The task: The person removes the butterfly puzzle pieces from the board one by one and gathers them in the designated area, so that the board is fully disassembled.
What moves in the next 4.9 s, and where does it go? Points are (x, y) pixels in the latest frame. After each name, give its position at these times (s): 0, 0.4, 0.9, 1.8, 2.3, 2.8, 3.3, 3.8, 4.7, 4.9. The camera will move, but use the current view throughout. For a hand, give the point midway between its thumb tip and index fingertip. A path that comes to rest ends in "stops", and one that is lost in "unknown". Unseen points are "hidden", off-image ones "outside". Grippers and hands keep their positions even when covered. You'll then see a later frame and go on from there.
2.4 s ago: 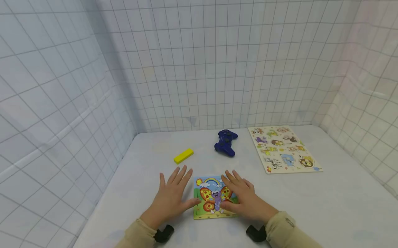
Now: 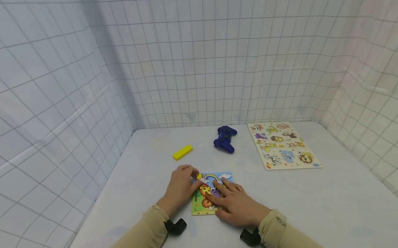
jigsaw piece with yellow sun: (200, 178) (199, 175) (175, 170) (149, 184) stops
left hand: (195, 178) (190, 170) (167, 166) (140, 180) (141, 181) (143, 175) (193, 178) (199, 181) (200, 180) (201, 178)

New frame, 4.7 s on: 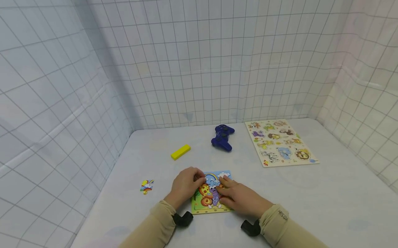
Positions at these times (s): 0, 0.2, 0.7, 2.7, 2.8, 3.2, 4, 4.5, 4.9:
jigsaw piece with rainbow: (211, 179) (212, 179) (209, 175) (165, 183) stops
left hand: (199, 179) (199, 177) (195, 174) (152, 183) (152, 183) (154, 180) (207, 181) (210, 181) (213, 182)

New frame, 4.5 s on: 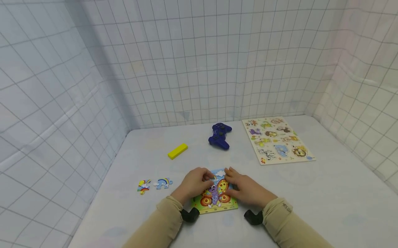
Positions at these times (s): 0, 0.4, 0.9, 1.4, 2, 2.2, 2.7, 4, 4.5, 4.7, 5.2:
jigsaw piece with white cloud: (220, 176) (220, 176) (220, 176) (222, 175) (208, 170) (190, 169) (182, 176) hidden (180, 177) stops
left hand: (207, 181) (211, 181) (211, 181) (211, 180) (196, 172) (179, 172) (172, 179) (188, 191) stops

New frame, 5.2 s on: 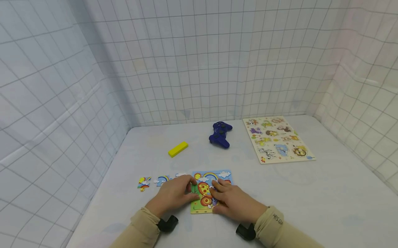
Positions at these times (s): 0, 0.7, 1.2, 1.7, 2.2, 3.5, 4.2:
jigsaw piece with tree and spotted wing: (201, 189) (201, 189) (201, 189) (201, 188) (201, 188) (152, 185) (143, 200)
left hand: (191, 191) (191, 191) (191, 190) (191, 190) (190, 189) (144, 180) (134, 197)

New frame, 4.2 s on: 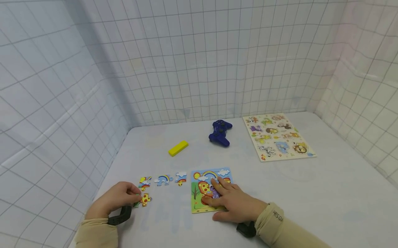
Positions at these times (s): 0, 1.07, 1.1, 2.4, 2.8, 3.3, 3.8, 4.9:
jigsaw piece with purple butterfly face: (213, 189) (213, 189) (213, 189) (213, 189) (214, 188) (213, 188) (212, 187) (162, 198)
left hand: (135, 197) (182, 189) (182, 189) (201, 185) (201, 185) (203, 183) (202, 181) (154, 193)
right hand: (201, 207) (203, 205) (203, 205) (214, 189) stops

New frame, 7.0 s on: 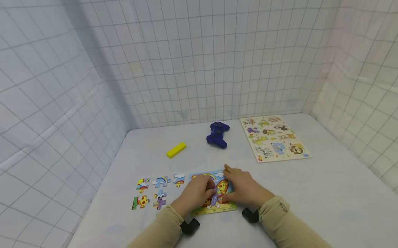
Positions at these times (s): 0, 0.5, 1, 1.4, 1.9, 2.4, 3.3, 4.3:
jigsaw piece with yellow spotted wing: (223, 187) (222, 188) (196, 178) (180, 192) (178, 194) (178, 194) hidden hidden
left hand: (209, 190) (209, 188) (183, 179) (167, 193) (166, 195) (165, 196) (191, 206) (194, 201)

